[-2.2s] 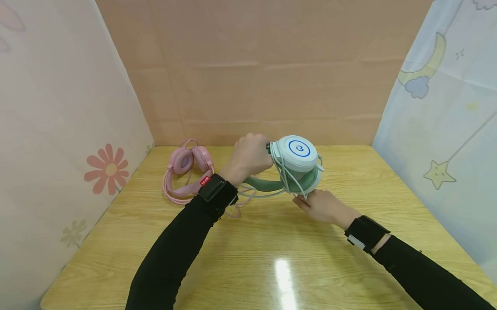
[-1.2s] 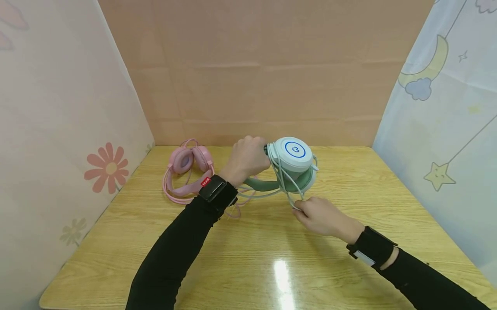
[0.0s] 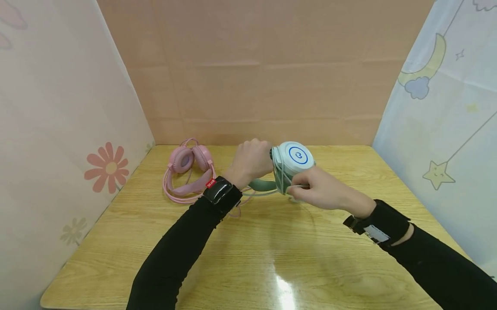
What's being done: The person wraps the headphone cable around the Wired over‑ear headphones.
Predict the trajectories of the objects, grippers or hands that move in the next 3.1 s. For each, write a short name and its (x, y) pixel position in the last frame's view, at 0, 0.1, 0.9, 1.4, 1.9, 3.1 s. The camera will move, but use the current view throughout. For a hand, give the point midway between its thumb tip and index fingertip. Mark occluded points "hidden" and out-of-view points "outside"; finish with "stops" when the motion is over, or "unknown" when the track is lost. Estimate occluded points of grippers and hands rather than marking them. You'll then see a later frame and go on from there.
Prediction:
mint green wired headphones: (283, 171) (284, 172) (287, 180) (292, 184) (297, 186) (306, 192)
left hand: (269, 159) (270, 160) (273, 165) (277, 171) (284, 174) (291, 182)
right hand: (299, 198) (298, 196) (300, 175) (298, 166) (299, 159) (307, 160)

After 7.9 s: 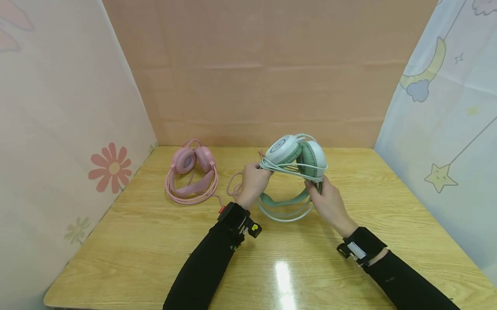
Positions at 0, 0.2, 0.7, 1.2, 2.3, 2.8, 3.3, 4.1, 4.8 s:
mint green wired headphones: (292, 173) (292, 175) (296, 177) (304, 179) (319, 183) (323, 185) stops
left hand: (274, 171) (277, 174) (282, 178) (288, 183) (304, 187) (307, 191) stops
right hand: (314, 180) (317, 181) (323, 182) (332, 184) (346, 185) (349, 187) stops

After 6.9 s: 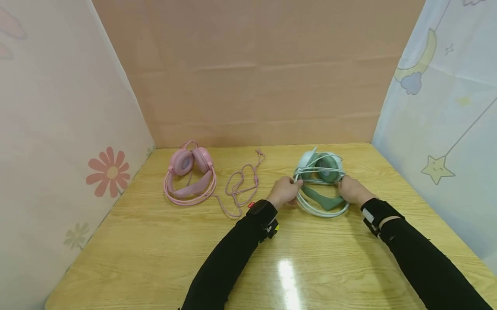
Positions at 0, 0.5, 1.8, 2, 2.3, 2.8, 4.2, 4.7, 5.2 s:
left hand: (304, 186) (278, 174) (210, 173) (209, 172) (211, 175) (213, 186) (210, 183) (210, 181) (207, 180)

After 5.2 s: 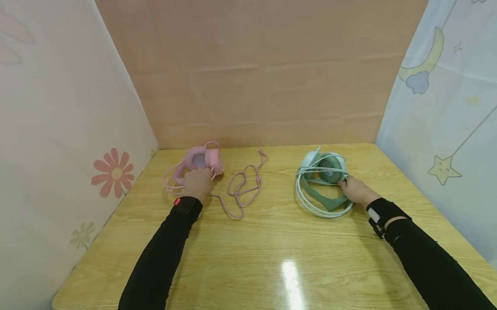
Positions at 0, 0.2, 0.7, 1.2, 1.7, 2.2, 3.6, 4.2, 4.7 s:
pink wired headphones: (196, 168) (204, 167) (216, 164) (220, 163) stops
left hand: (210, 181) (209, 179) (213, 173) stops
right hand: (351, 184) (350, 184) (348, 184) (347, 185) (349, 184) (342, 173) (237, 204) (236, 221) (251, 213)

